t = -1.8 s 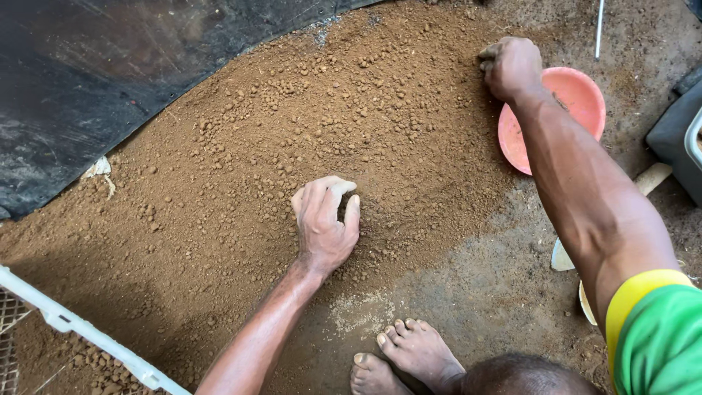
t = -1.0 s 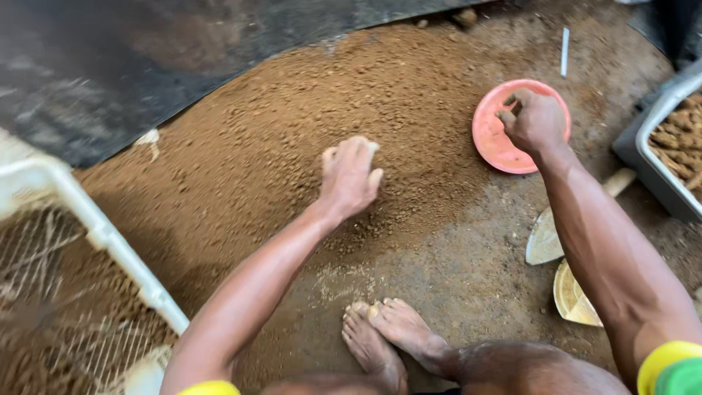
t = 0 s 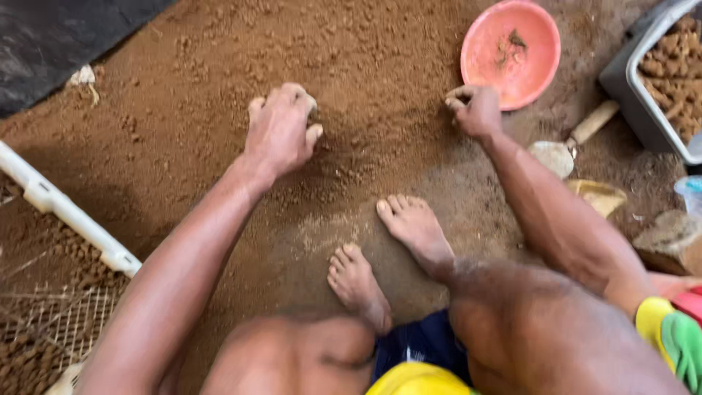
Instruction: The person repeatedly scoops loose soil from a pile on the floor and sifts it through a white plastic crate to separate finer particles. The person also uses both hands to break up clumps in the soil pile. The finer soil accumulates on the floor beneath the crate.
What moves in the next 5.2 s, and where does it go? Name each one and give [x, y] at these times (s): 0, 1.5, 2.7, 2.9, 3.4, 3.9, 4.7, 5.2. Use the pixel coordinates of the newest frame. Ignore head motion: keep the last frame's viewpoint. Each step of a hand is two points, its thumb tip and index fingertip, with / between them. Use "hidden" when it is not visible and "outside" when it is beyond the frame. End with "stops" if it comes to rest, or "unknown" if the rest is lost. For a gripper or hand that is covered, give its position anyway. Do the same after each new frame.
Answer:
left hand: [318, 131]/[311, 109] [353, 132]/[348, 108] [382, 137]/[379, 122] [385, 152]/[384, 138] [385, 155]/[384, 142] [383, 147]/[383, 132] [360, 190]/[367, 177] [371, 141]/[377, 129]
right hand: [451, 102]/[451, 103] [440, 107]/[437, 106] [426, 110]/[428, 110] [419, 108]/[421, 105] [475, 74]/[471, 73] [426, 59]/[423, 54] [393, 116]/[389, 116] [416, 20]/[418, 21]

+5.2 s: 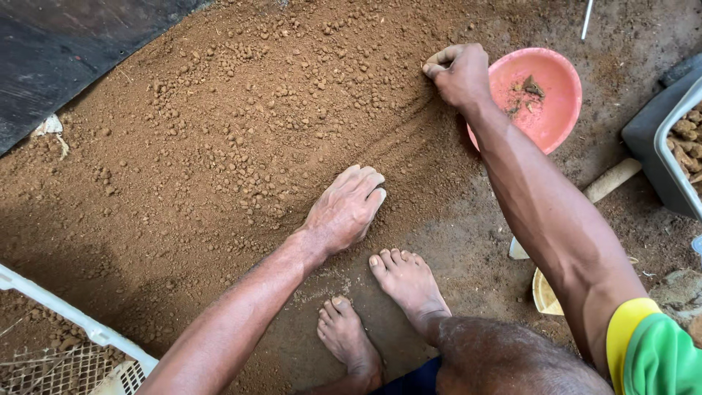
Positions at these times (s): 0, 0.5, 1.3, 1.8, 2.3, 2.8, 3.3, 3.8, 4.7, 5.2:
left hand: [373, 206]/[380, 193] [380, 181]/[383, 170] [381, 161]/[381, 145] [369, 151]/[369, 134] [345, 144]/[341, 127] [336, 140]/[332, 123] [329, 140]/[323, 122] [328, 142]/[322, 122] [321, 139]/[318, 116] [307, 136]/[316, 125]
right hand: [427, 66]/[429, 66] [460, 67]/[462, 67] outside [510, 56]/[510, 47] outside outside [359, 30]/[357, 33] [352, 39]/[347, 41] [412, 33]/[410, 41] [407, 49]/[404, 47]

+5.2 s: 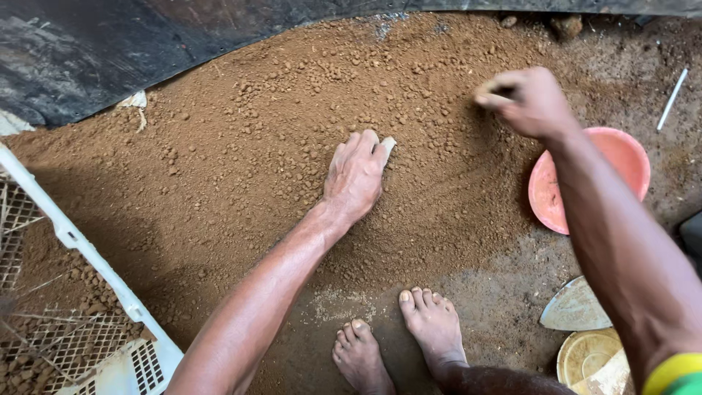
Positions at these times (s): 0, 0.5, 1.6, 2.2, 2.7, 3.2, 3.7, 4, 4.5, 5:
left hand: [373, 157]/[383, 149] [373, 155]/[375, 151] [358, 156]/[356, 148] [344, 161]/[341, 152] [333, 164]/[330, 158] [323, 164]/[321, 154] [308, 168]/[305, 159] [304, 168]/[302, 160] [278, 155]/[270, 144] [287, 137]/[281, 123]
right hand: [482, 101]/[478, 98] [400, 80]/[396, 81] [404, 30]/[403, 33] [404, 29]/[400, 34] [403, 37]/[403, 41] [341, 40]/[339, 44] [337, 44]/[331, 52] [322, 64]/[323, 66] [332, 60]/[331, 63] [551, 144]/[556, 131]

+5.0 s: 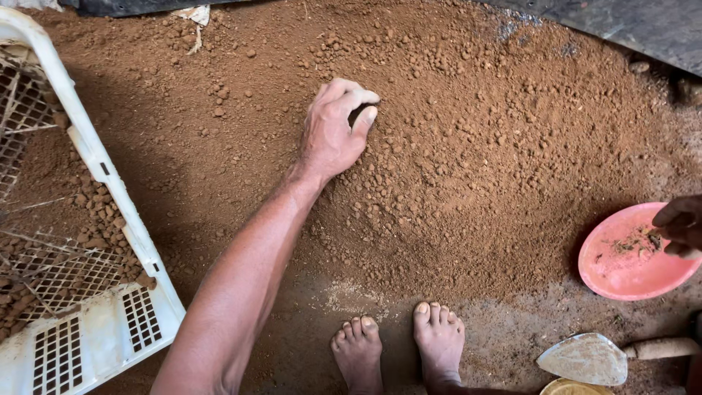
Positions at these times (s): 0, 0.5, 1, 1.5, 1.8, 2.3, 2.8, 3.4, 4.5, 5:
left hand: [373, 116]/[374, 99] [402, 223]/[412, 175] [324, 140]/[333, 137] [326, 109]/[328, 88] [307, 140]/[300, 100] [302, 188]/[304, 165] [306, 191]/[303, 167] [299, 197]/[303, 172] [467, 236]/[495, 209] [350, 148]/[364, 131]
right hand: [618, 217]/[627, 205] [494, 201]/[499, 135] [463, 218]/[451, 202] [393, 183]/[388, 177] [375, 180]/[375, 182] [367, 193]/[373, 190] [372, 192]/[373, 194] [365, 206]/[368, 199] [558, 233]/[565, 222] [532, 169]/[546, 144]

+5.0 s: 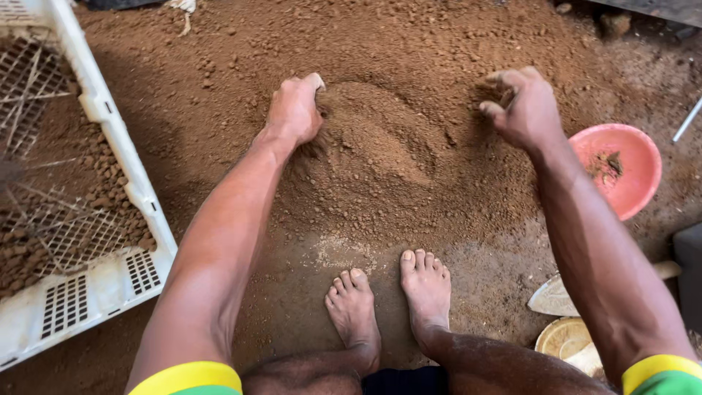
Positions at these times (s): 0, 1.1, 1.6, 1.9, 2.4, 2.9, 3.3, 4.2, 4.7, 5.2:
handful of brown soil clumps: hidden [326, 69] [313, 54] [301, 61] [325, 105] [338, 123] [349, 142] [362, 152] [364, 155] [364, 157]
left hand: [313, 108]/[324, 91] [338, 72]/[341, 69] [338, 48]/[336, 56] [320, 62]/[324, 55] [353, 105]/[336, 110] [359, 130]/[349, 131] [367, 150]/[361, 151] [377, 161]/[372, 161] stops
right hand: [481, 107]/[489, 83] [487, 49]/[462, 50] [514, 4]/[503, 20] [499, 58]/[461, 34] [447, 130]/[443, 123] [446, 128]/[447, 131] [454, 167]/[451, 163] [449, 169]/[449, 168] [435, 176]/[435, 175] [439, 177]/[438, 179]

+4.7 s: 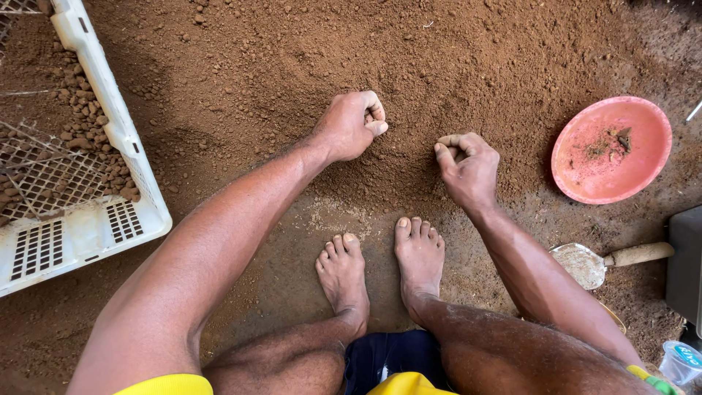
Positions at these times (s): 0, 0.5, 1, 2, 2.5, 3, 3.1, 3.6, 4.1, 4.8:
handful of brown soil clumps: [369, 116] [368, 118] [371, 117] [365, 79] [279, 108] [288, 113] [294, 115] [292, 124] [291, 129] [297, 132]
left hand: [386, 126]/[380, 126] [384, 128]/[378, 128] [389, 128]/[382, 128] [387, 81]/[378, 91] [304, 104]/[297, 111] [314, 113]/[304, 119] [318, 117]/[308, 122] [315, 127]/[308, 131] [314, 131]/[305, 137] [319, 136]/[308, 143]
right hand: [442, 145]/[443, 144] [446, 146]/[445, 148] [459, 140]/[460, 134] [540, 115]/[548, 134] [439, 24]/[438, 18] [393, 44]/[389, 48] [382, 50]/[380, 54] [375, 54]/[377, 58] [371, 65]/[369, 71] [379, 64]/[380, 67]

